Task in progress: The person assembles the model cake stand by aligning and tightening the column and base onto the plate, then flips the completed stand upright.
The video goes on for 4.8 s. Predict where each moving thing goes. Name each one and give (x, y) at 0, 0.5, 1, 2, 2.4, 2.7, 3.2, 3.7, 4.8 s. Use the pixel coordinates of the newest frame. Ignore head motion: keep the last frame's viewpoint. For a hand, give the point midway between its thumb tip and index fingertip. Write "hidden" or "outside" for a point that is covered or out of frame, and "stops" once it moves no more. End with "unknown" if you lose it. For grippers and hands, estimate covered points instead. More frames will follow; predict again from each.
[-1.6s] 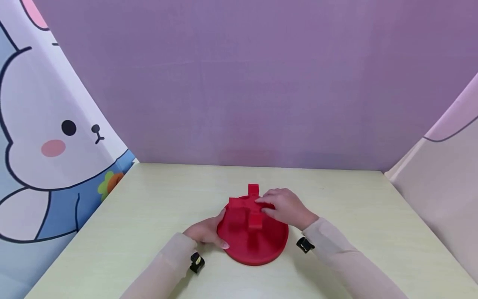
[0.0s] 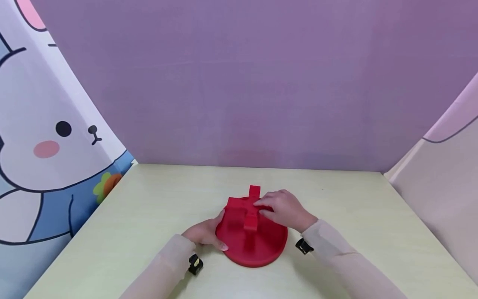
left hand: (226, 230) (225, 230) (224, 231) (222, 233) (221, 234) (222, 234) (222, 226) (219, 219) (221, 226)
right hand: (257, 211) (253, 213) (257, 202) (253, 211) (251, 211) (252, 212) (268, 199) (282, 201) (278, 226)

